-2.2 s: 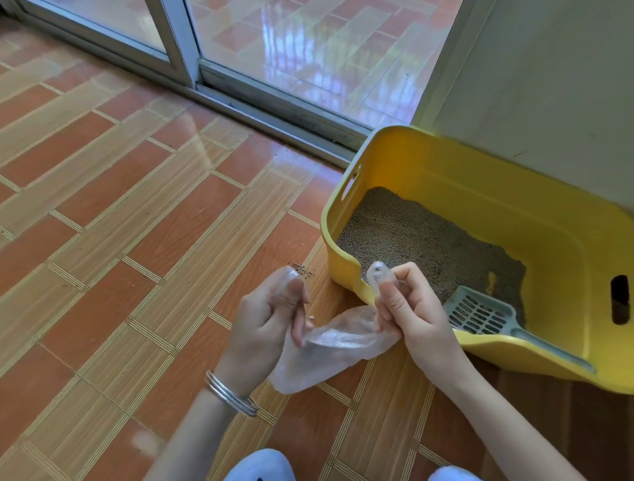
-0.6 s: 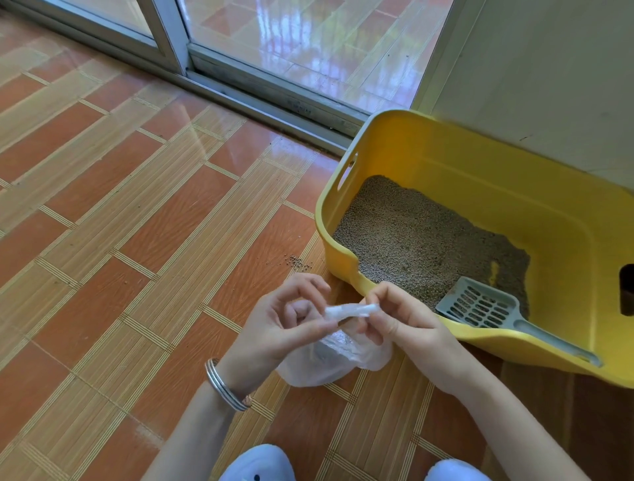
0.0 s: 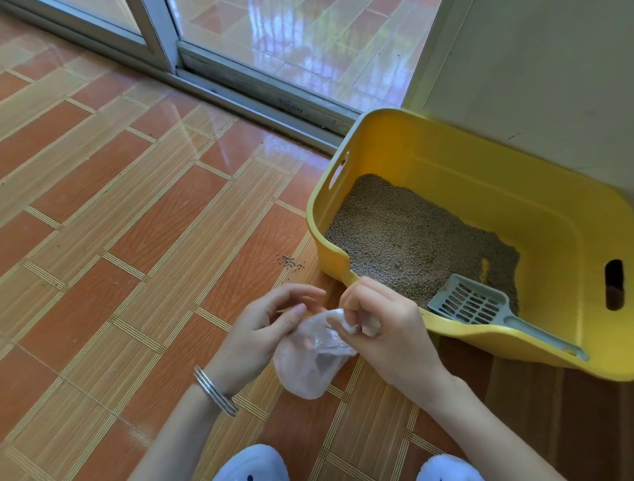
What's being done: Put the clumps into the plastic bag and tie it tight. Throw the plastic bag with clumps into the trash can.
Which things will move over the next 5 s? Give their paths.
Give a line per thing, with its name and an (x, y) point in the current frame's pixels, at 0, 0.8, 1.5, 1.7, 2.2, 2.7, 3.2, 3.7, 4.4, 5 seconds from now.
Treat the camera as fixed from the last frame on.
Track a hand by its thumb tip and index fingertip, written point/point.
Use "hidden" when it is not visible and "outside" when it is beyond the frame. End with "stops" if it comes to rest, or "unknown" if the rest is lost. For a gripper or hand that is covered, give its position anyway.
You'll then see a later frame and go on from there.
small translucent plastic bag with clumps: (312, 357) (319, 352) (320, 352) (318, 360) (329, 355) (333, 352) (331, 333) (334, 336) (362, 322) hidden
left hand: (310, 305)/(326, 298) (307, 306)/(292, 293) (260, 307)/(245, 302) unknown
right hand: (333, 314)/(358, 323) (341, 310)/(361, 313) (406, 318)/(400, 329) (406, 327)/(403, 341) (397, 339)/(402, 340) (343, 319)/(354, 312) (357, 315)/(366, 303) (372, 309)/(381, 300) (382, 268)/(379, 264) unknown

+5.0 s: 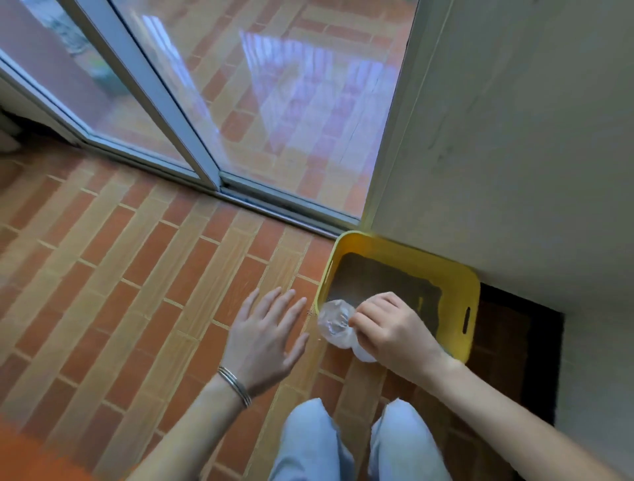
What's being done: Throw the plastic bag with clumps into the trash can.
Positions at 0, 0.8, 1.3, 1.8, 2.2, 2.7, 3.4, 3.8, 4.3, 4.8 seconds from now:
small translucent plastic bag with clumps: (342, 327) (477, 405) outside hidden hidden hidden hidden hidden hidden hidden

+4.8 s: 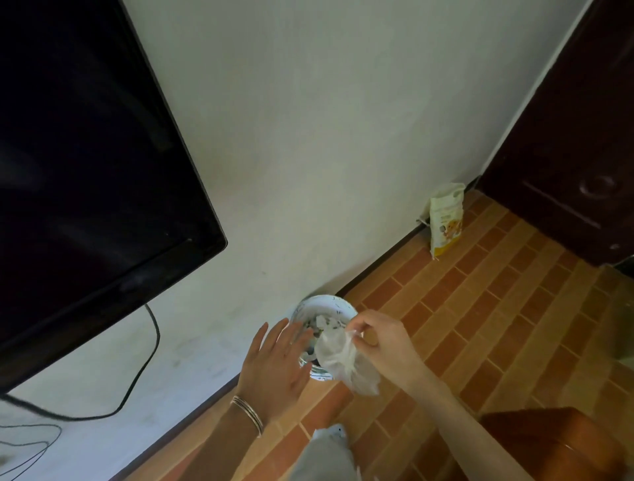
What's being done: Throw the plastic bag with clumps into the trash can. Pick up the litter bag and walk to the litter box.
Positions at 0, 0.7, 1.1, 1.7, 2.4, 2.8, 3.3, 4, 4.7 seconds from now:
small translucent plastic bag with clumps: (346, 359) (328, 337) (325, 336) (325, 336) (325, 336) (325, 336) (325, 336) hidden hidden
left hand: (307, 365)/(304, 346) (312, 311)/(308, 292) (310, 308)/(304, 289) (323, 247)/(311, 228) (328, 259)/(314, 236) (337, 258)/(325, 236) (429, 223)/(421, 208) (553, 184)/(540, 173) (537, 134)/(524, 133)
right hand: (353, 335)/(347, 331) (333, 288)/(328, 281) (343, 282)/(338, 270) (349, 244)/(341, 216) (363, 251)/(355, 216) (386, 240)/(378, 215) (471, 227)/(465, 207) (583, 187)/(570, 174) (573, 144)/(570, 129)

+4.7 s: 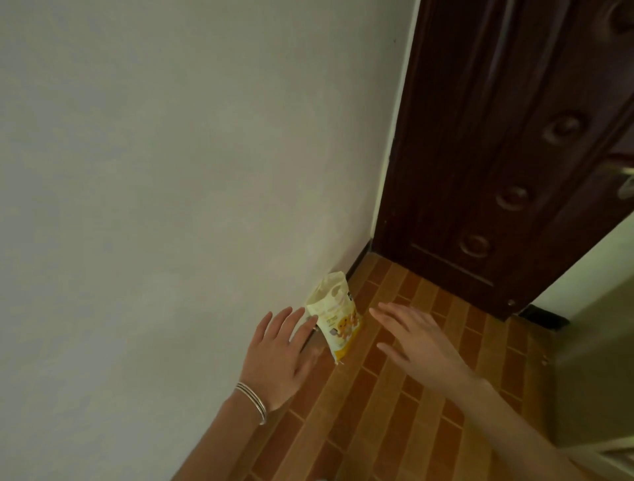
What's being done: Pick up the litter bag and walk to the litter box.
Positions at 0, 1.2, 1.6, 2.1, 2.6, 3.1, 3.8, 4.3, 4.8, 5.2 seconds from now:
pale yellow cat litter bag: (336, 315) (336, 315) (336, 315) (336, 315) (336, 315) (336, 312) (352, 309) (363, 269) (360, 268) (358, 313)
left hand: (316, 345)/(311, 324) (375, 243)/(360, 256) (360, 244)/(348, 246) (347, 255)/(331, 249) (335, 289)/(320, 283) (336, 306)/(322, 298) (349, 303)/(332, 297) (363, 258)/(344, 258) (385, 257)/(358, 263) (405, 334)/(374, 350)
right hand: (377, 343)/(372, 310) (404, 236)/(390, 220) (377, 223)/(363, 211) (357, 239)/(343, 231) (336, 279)/(325, 272) (332, 293)/(322, 286) (354, 293)/(351, 292) (370, 244)/(366, 244) (368, 232)/(364, 226) (364, 281)/(361, 276)

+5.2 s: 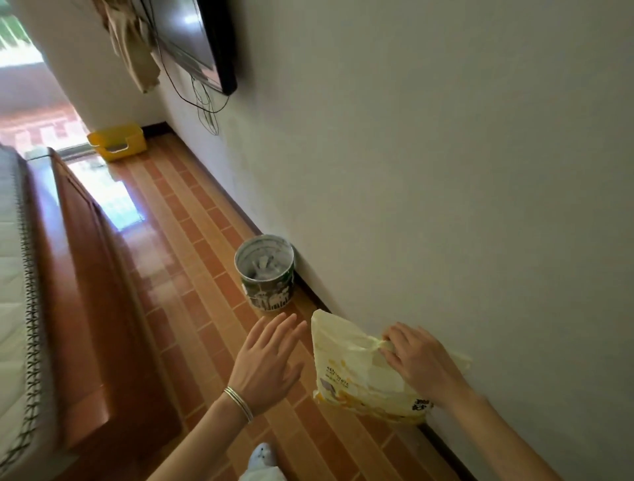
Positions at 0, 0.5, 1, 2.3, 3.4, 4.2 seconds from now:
pale yellow cat litter bag: (365, 375) (254, 289) (211, 238) (120, 140) (99, 98) (57, 81)
left hand: (303, 365)/(303, 330) (200, 273)/(203, 251) (161, 236)/(159, 226) (79, 132)/(81, 131) (59, 91)/(59, 93) (25, 72)/(27, 74)
right hand: (380, 353)/(385, 345) (267, 261)/(270, 256) (214, 209)/(219, 207) (109, 106)/(116, 109) (90, 79)/(93, 78) (52, 61)/(56, 60)

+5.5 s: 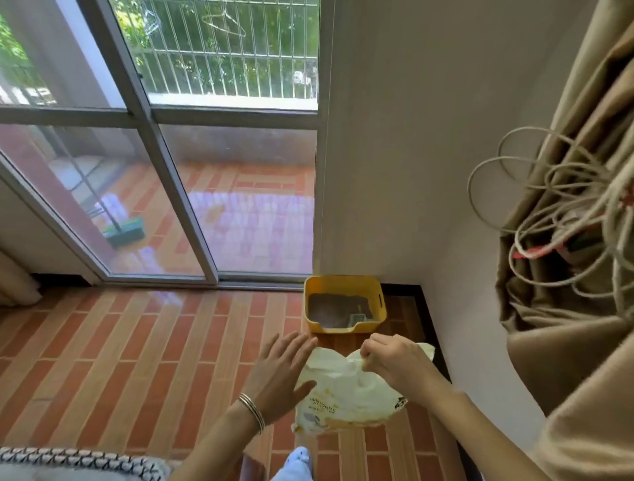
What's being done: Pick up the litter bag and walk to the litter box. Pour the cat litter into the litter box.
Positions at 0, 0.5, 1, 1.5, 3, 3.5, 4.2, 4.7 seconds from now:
pale yellow cat litter bag: (349, 390) (321, 314) (335, 285) (347, 278) (345, 269) (341, 277) (343, 299) (345, 297)
left hand: (314, 394)/(313, 348) (294, 326)/(298, 300) (311, 301)/(314, 283) (327, 284)/(325, 283) (336, 293)/(331, 296) (337, 291)/(335, 293) (336, 348)/(335, 344) (336, 326)/(334, 326)
right hand: (365, 365)/(365, 357) (336, 300)/(335, 296) (346, 273)/(345, 272) (359, 274)/(357, 269) (347, 275)/(348, 261) (331, 323)/(332, 322) (339, 315)/(342, 317) (346, 318)/(345, 313)

